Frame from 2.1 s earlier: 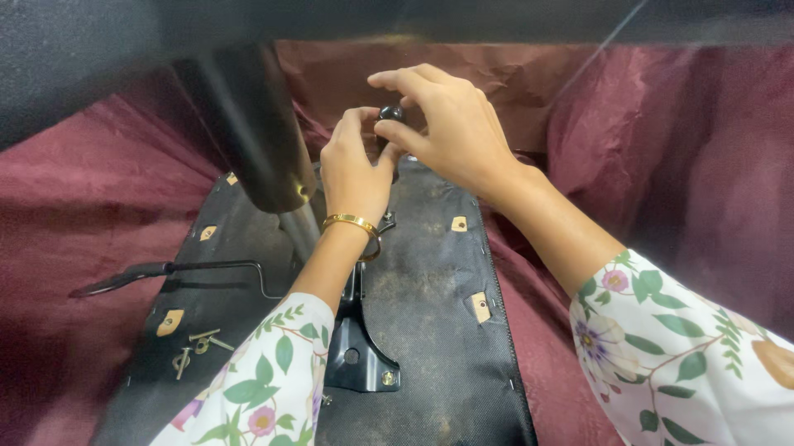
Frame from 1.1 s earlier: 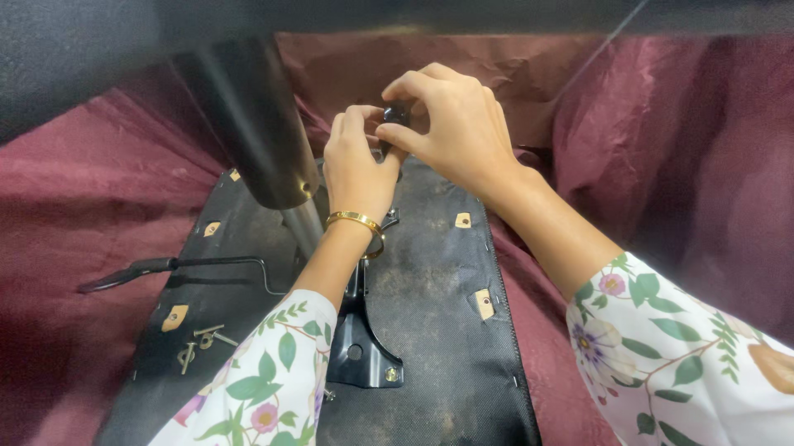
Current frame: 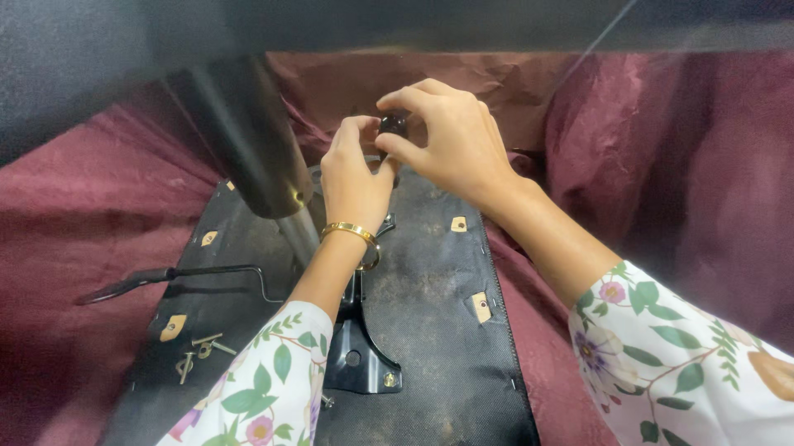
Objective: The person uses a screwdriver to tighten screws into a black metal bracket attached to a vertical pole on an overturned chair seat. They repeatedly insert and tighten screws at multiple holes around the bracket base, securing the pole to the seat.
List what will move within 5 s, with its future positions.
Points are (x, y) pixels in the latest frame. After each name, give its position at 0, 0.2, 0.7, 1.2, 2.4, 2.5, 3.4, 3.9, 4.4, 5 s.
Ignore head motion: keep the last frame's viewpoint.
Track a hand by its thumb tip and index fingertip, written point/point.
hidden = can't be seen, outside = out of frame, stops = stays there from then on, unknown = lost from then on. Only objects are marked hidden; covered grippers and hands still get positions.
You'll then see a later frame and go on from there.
right hand: (383, 140)/(386, 106) (391, 132)/(383, 108) (390, 135)/(377, 112) (396, 139)/(382, 106) (387, 136)/(395, 116) (380, 138)/(407, 118) (394, 138)/(385, 114) (393, 140)/(384, 118) (386, 137)/(381, 108) (382, 135)/(376, 121)

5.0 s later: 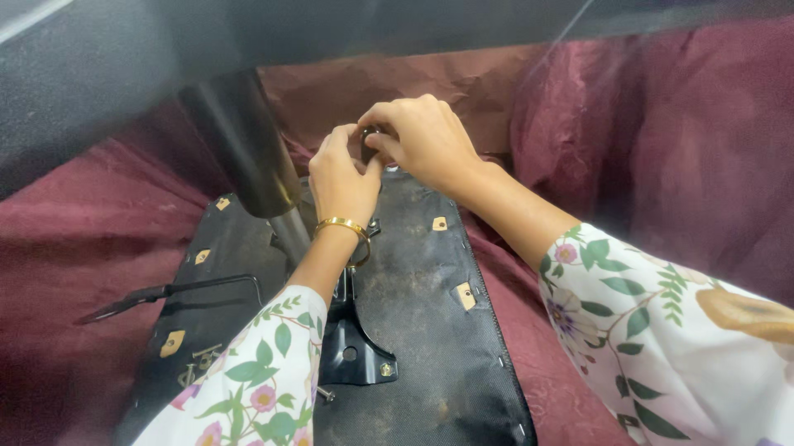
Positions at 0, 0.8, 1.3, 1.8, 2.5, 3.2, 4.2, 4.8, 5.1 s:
black-handled screwdriver: (371, 155) (374, 153) (364, 161) (357, 159) (352, 161) (350, 159) (394, 149) (394, 141) (398, 139)
left hand: (385, 151)/(361, 130) (386, 147)/(364, 131) (377, 150)/(356, 132) (372, 160)/(348, 134) (361, 159)/(350, 139) (362, 155)/(347, 134) (410, 149)/(392, 125) (404, 142)/(393, 118) (409, 136)/(392, 113)
right hand: (370, 141)/(364, 129) (366, 141)/(395, 127) (353, 146)/(364, 128) (354, 147)/(356, 127) (345, 154)/(354, 136) (371, 178)/(355, 115) (401, 141)/(407, 126) (389, 123)/(414, 107) (393, 130)/(406, 115)

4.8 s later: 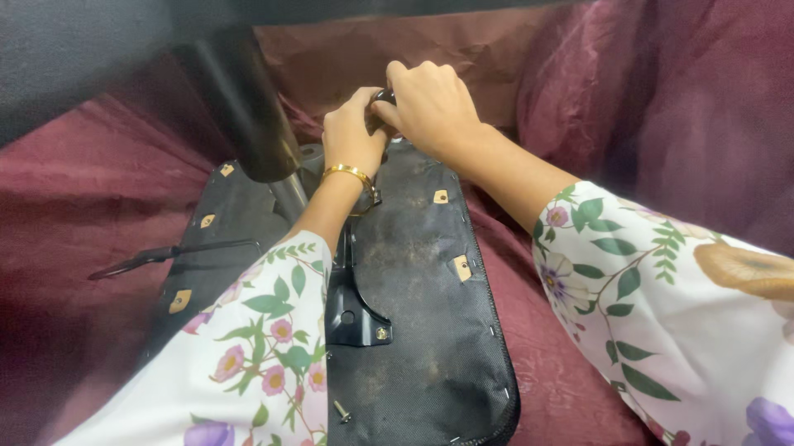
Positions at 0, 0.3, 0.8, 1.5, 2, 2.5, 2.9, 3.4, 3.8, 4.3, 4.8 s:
left hand: (393, 126)/(381, 100) (398, 120)/(381, 94) (396, 122)/(376, 100) (395, 131)/(378, 118) (392, 139)/(381, 113) (396, 133)/(383, 114) (403, 139)/(385, 115) (407, 140)/(381, 115) (404, 140)/(394, 125) (406, 144)/(398, 136) (405, 140)/(392, 127)
right hand: (376, 106)/(403, 89) (379, 113)/(393, 97) (368, 112)/(398, 97) (374, 122)/(402, 100) (374, 127)/(400, 105) (376, 128)/(401, 101) (371, 125)/(403, 105) (382, 132)/(392, 107) (373, 135)/(395, 106) (373, 138)/(378, 111) (370, 143)/(389, 116)

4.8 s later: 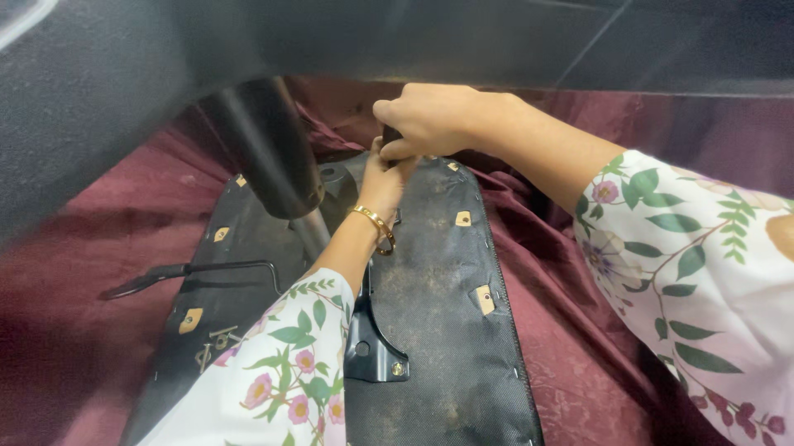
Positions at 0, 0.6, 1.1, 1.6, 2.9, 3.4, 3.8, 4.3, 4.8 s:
black-handled screwdriver: (392, 146) (396, 145) (387, 144) (379, 151) (381, 141) stops
left hand: (420, 151)/(406, 137) (412, 150)/(414, 151) (405, 147)/(397, 142) (387, 158)/(394, 155) (396, 133)/(397, 134) (409, 128)/(387, 134) (402, 129)/(401, 130) (414, 135)/(389, 137) (403, 122)/(398, 136)
right hand: (385, 157)/(405, 128) (383, 149)/(401, 122) (377, 147)/(397, 114) (362, 139)/(386, 116) (361, 132)/(378, 99) (371, 133)/(378, 107) (363, 133)/(384, 104) (368, 127)/(394, 110) (359, 119)/(389, 107)

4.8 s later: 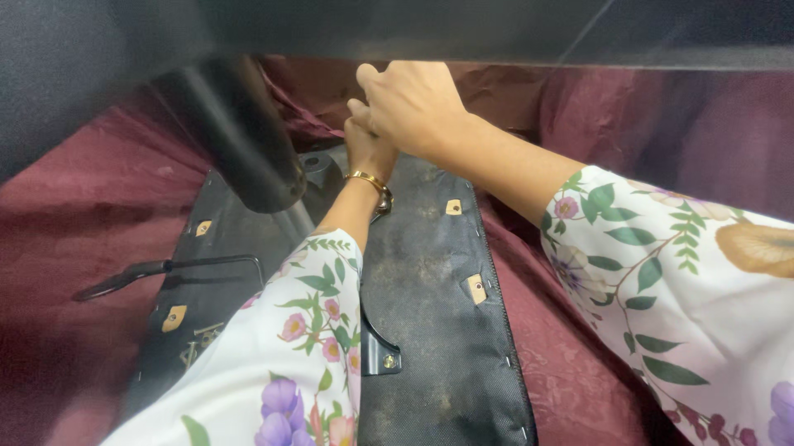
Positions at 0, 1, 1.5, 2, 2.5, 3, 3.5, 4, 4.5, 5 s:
left hand: (400, 108)/(394, 122) (406, 103)/(391, 104) (400, 118)/(387, 108) (396, 109)/(387, 131) (394, 118)/(398, 131) (390, 110)/(387, 116) (401, 108)/(400, 133) (385, 108)/(394, 127) (408, 128)/(405, 139) (412, 110)/(404, 120)
right hand: (354, 104)/(386, 92) (351, 97)/(381, 74) (361, 123)/(384, 100) (354, 113)/(390, 91) (370, 128)/(385, 104) (360, 128)/(393, 102) (359, 122)/(390, 98) (358, 122)/(400, 109) (356, 122)/(393, 100) (372, 128)/(404, 102)

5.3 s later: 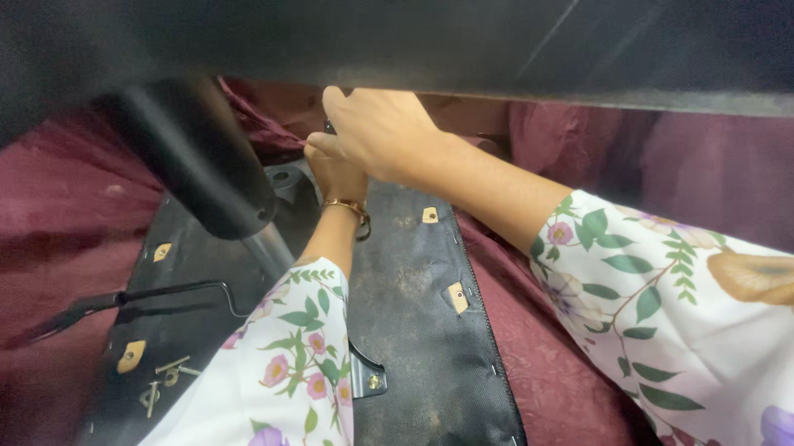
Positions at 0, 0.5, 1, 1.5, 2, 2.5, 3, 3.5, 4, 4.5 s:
black-handled screwdriver: (339, 147) (347, 141) (356, 146) (341, 141) (339, 138) (338, 138) (330, 138) (328, 134) (325, 133) (325, 142)
left hand: (338, 122)/(347, 151) (378, 128)/(370, 150) (370, 163)/(351, 135) (367, 135)/(360, 131) (367, 128)/(355, 136) (359, 110)/(341, 126) (330, 100)/(339, 133) (305, 93)/(351, 128) (348, 118)/(347, 129) (350, 128)/(339, 140)
right hand: (311, 139)/(350, 112) (316, 125)/(369, 120) (345, 134)/(367, 110) (328, 147)/(355, 110) (310, 122)/(360, 114) (309, 120)/(358, 115) (292, 123)/(351, 121) (290, 115)/(346, 119) (291, 120)/(350, 129) (302, 139)/(338, 117)

